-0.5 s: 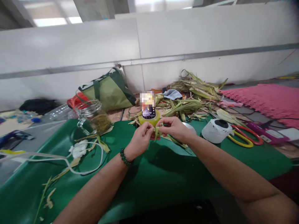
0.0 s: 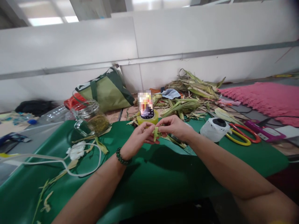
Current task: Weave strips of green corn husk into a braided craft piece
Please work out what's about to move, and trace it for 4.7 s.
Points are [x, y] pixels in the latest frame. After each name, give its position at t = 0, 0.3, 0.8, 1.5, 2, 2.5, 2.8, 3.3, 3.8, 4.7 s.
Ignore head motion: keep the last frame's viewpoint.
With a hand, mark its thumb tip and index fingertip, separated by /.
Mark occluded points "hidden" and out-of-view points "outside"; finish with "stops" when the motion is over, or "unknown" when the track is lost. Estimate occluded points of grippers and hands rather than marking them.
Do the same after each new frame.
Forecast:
green corn husk braid: [156, 133] [154, 129] [153, 127] [150, 124] [152, 126] [153, 125] [154, 128] [152, 128] [154, 132] [154, 131]
left hand: [158, 126]/[155, 129] [157, 126]/[151, 131] [156, 124]/[150, 130] [150, 122]/[144, 126] [152, 124]/[146, 128] [152, 124]/[148, 127] [154, 128]/[152, 132] [154, 130]/[151, 132] [154, 126]/[155, 132] [159, 131]/[160, 131]
right hand: [156, 131]/[156, 129] [155, 125]/[154, 125] [154, 133]/[155, 123] [158, 128]/[154, 111] [154, 128]/[160, 130] [154, 128]/[163, 129] [151, 133]/[152, 122] [154, 134]/[154, 129] [151, 127]/[153, 130] [155, 124]/[154, 126]

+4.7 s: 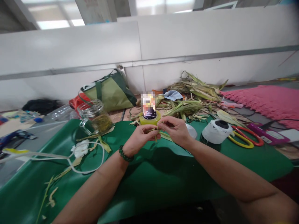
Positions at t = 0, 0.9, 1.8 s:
left hand: [162, 131]/[162, 131] [158, 131]/[157, 132] [157, 128]/[156, 126]
right hand: [158, 124]/[158, 126] [160, 125]/[166, 132] [158, 133]/[165, 138]

